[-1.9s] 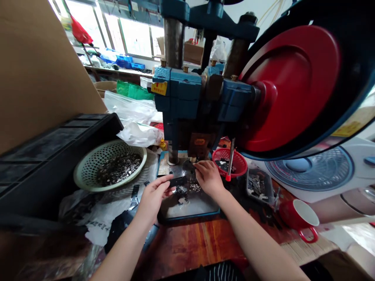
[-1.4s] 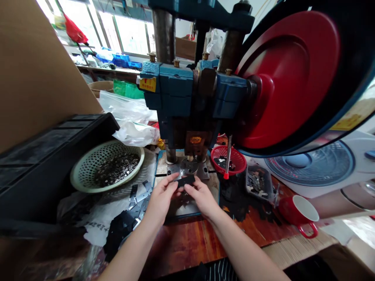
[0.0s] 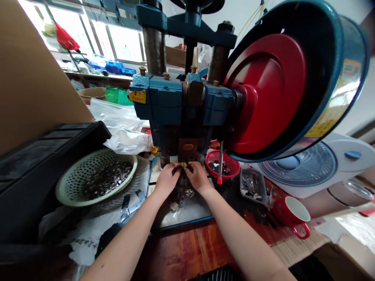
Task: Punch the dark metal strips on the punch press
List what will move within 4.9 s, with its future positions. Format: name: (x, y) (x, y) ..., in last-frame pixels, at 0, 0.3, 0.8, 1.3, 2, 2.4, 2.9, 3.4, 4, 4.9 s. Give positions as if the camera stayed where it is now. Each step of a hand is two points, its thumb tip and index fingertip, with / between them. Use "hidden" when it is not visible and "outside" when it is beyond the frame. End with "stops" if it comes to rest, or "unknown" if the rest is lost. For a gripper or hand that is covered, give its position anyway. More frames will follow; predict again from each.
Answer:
left hand: (179, 169)/(181, 166) (177, 169)/(178, 165) (176, 229)/(182, 217) (173, 212)/(177, 206) (169, 185)/(171, 182) (173, 172)/(175, 170) (177, 170)/(179, 169) (177, 170)/(180, 168) (168, 197)/(168, 191) (135, 211)/(130, 199)
right hand: (186, 169)/(185, 166) (188, 169)/(187, 166) (198, 216)/(193, 206) (198, 217)/(193, 217) (181, 176)/(180, 172) (183, 179)/(182, 171) (186, 178)/(183, 172) (182, 178)/(181, 173) (219, 179)/(212, 180) (211, 167)/(210, 167)

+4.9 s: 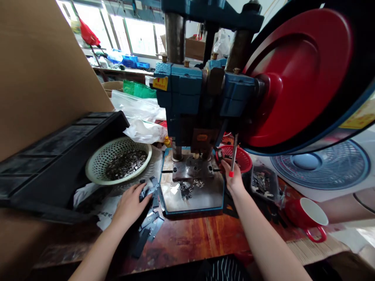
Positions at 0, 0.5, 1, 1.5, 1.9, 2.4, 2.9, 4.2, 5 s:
dark metal strip: hidden hidden hidden (181, 212) (190, 212) (191, 215) (191, 215) (203, 196) (204, 196)
dark metal strip: hidden hidden (145, 197) (173, 204) (183, 205) (185, 210) (185, 211) (185, 222) (184, 199)
left hand: (149, 194)/(145, 183) (154, 194)/(157, 184) (142, 199)/(142, 197) (174, 209)/(174, 204) (182, 211)/(185, 210) (181, 210)/(185, 217) (180, 211)/(185, 217) (186, 219)/(185, 212) (177, 198)/(177, 192)
right hand: (222, 160)/(220, 160) (224, 188)/(222, 185) (222, 195)/(220, 192) (186, 210)/(184, 203) (197, 208)/(194, 205) (200, 207)/(192, 208) (200, 209)/(194, 210) (206, 188)/(203, 189) (197, 165)/(194, 162)

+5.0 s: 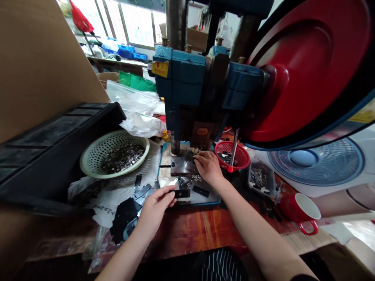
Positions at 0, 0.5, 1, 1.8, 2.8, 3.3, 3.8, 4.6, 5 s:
dark metal strip: (182, 194) (184, 187) (188, 192) (191, 184) (191, 185) (194, 190) (230, 196) hidden hidden
dark metal strip: hidden hidden hidden hidden hidden hidden hidden (141, 182) (160, 192)
left hand: (175, 192)/(175, 187) (177, 187)/(177, 180) (183, 195)/(182, 181) (186, 184)/(186, 175) (183, 187)/(183, 176) (186, 192)/(185, 180) (163, 199)/(164, 193) (140, 185)/(139, 184) (152, 195)/(154, 184)
right hand: (195, 160)/(192, 157) (199, 160)/(195, 156) (198, 193)/(191, 195) (200, 192)/(194, 191) (203, 189)/(202, 183) (200, 195)/(202, 181) (235, 195)/(235, 205) (223, 199)/(219, 194) (205, 208)/(200, 204)

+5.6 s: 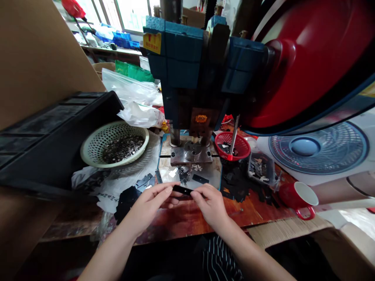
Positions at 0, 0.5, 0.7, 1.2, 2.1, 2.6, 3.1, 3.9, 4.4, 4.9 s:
dark metal strip: (183, 190) (188, 178) (192, 156) (192, 144) stops
left hand: (174, 188)/(179, 184) (183, 179)/(184, 175) (187, 156)/(188, 155) (188, 145)/(190, 143) (173, 173)/(173, 169) (172, 186)/(172, 175) (171, 196)/(175, 189) (182, 170)/(183, 167) (182, 151)/(182, 149) (183, 145)/(184, 145)
right hand: (192, 191)/(190, 196) (194, 178)/(191, 175) (197, 157)/(193, 154) (196, 145)/(194, 144) (208, 164)/(203, 160) (192, 155)/(191, 148) (216, 173)/(212, 168) (201, 156)/(200, 156) (191, 151)/(189, 148) (190, 153)/(190, 147)

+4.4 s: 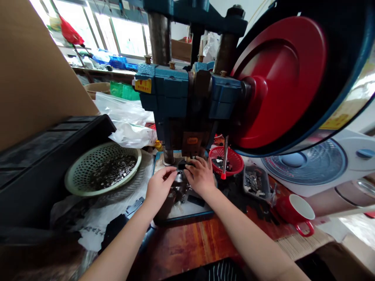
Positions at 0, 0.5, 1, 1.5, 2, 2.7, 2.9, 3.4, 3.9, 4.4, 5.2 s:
dark metal strip: (196, 201) (196, 201) (196, 201) (196, 201) (196, 201) (196, 201) (196, 201) (196, 201) (196, 201) (197, 205) (192, 218)
left hand: (176, 172)/(176, 170) (178, 166)/(178, 165) (183, 164)/(183, 163) (182, 163)/(184, 164) (182, 163)/(183, 164) (166, 191)/(165, 186) (167, 195)/(166, 188) (159, 196)/(158, 191) (179, 198)/(182, 192) (182, 203)/(185, 197) (192, 215)/(193, 231)
right hand: (186, 171)/(184, 168) (185, 173)/(184, 167) (189, 172)/(187, 166) (189, 171)/(187, 164) (187, 173)/(186, 166) (225, 176)/(217, 175) (225, 176)/(215, 178) (192, 164)/(194, 163) (205, 191)/(203, 188) (205, 206)/(203, 212) (194, 215)/(191, 214)

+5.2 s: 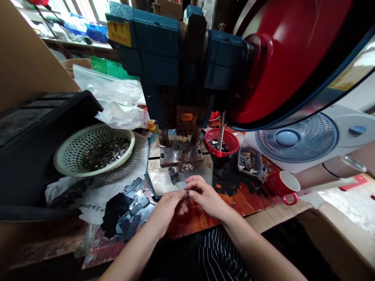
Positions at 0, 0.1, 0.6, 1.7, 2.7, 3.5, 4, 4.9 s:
dark metal strip: (186, 193) (185, 187) (181, 186) (174, 164) (180, 145) stops
dark metal strip: hidden hidden hidden hidden hidden hidden (133, 182) (160, 173)
left hand: (187, 191)/(189, 204) (183, 189)/(187, 202) (172, 181)/(175, 188) (168, 164)/(167, 161) (176, 145)/(176, 141) (123, 189)/(124, 187) (134, 184)/(133, 182) (164, 173)/(165, 172)
right hand: (189, 190)/(186, 189) (189, 188)/(188, 191) (192, 168)/(190, 168) (181, 154)/(181, 148) (184, 145)/(184, 142) (202, 185)/(199, 179) (201, 191)/(195, 189) (194, 169)/(192, 170)

